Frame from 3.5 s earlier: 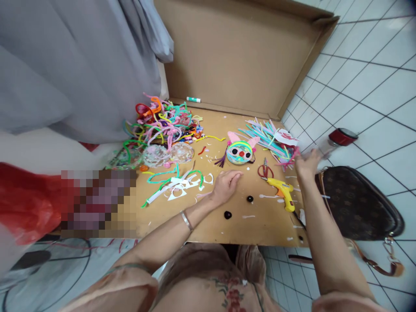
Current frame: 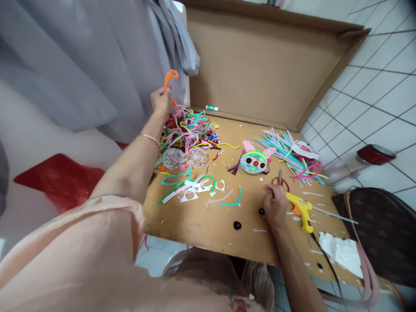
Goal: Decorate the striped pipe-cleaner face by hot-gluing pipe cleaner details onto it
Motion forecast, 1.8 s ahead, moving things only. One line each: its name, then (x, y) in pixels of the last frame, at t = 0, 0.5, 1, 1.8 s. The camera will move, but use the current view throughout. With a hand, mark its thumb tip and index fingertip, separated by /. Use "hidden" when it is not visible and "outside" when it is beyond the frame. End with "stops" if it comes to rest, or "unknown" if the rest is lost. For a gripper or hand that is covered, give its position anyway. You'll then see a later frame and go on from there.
orange pipe cleaner: (197, 119) (218, 127) (253, 193) (246, 178)
right hand: (271, 192)/(263, 188) (257, 189)/(251, 185) (261, 212)/(260, 227) (263, 180)/(263, 191)

